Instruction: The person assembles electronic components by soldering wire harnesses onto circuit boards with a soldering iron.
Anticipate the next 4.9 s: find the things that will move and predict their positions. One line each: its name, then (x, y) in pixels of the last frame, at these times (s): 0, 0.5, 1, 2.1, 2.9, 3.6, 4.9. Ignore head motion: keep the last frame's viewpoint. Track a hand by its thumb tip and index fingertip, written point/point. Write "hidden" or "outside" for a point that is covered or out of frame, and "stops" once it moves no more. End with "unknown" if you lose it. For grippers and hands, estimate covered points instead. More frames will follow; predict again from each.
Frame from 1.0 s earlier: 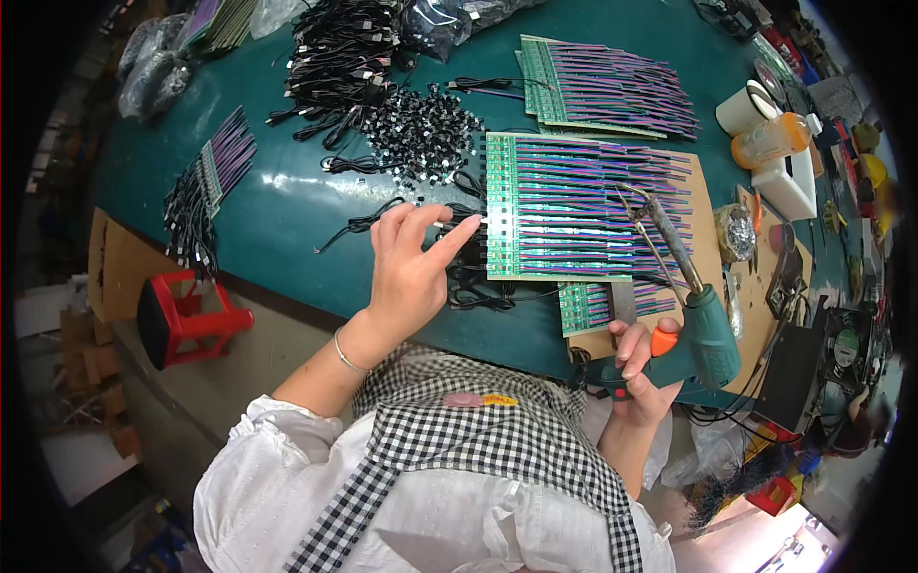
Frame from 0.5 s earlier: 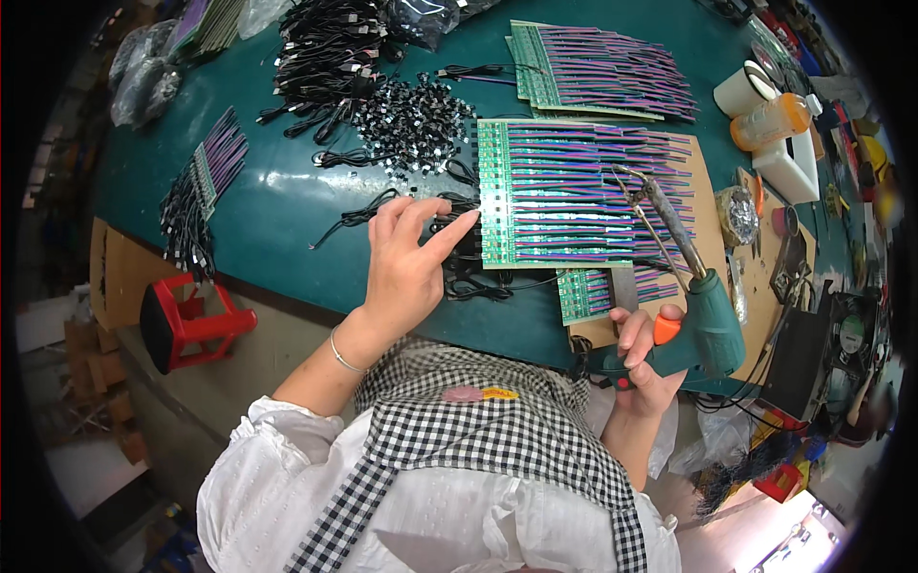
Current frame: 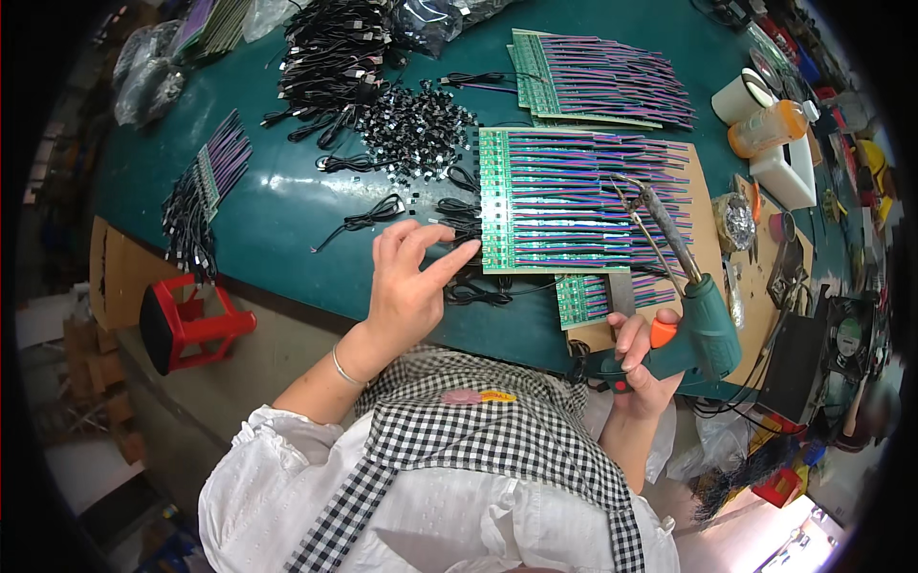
green circuit board panel with purple and blue wires: (571, 202) (571, 202) (571, 202) (578, 199) outside outside hidden
green soldering gun with orange trigger: (704, 315) (705, 311) (703, 309) (703, 312) (734, 294) (712, 271) (722, 274)
left hand: (432, 264)/(475, 241) (430, 232)/(468, 197) (408, 213)/(393, 176) (490, 240)/(471, 220) (290, 61)/(300, 50) outside (362, 98)/(370, 92)
right hand: (635, 372)/(666, 304) (635, 369)/(666, 302) (634, 367)/(664, 302) (634, 368)/(664, 303) (669, 341)/(700, 279) (639, 314)/(678, 266) (657, 309)/(689, 268)

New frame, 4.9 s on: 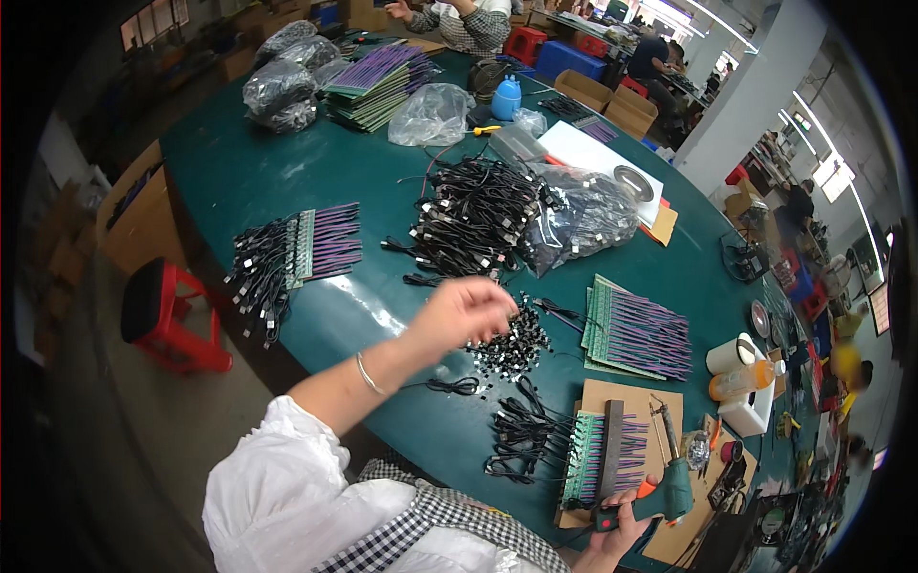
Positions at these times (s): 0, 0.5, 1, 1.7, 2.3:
left hand: (504, 307)/(510, 305) (535, 383)/(536, 375) (533, 386)/(534, 378) stops

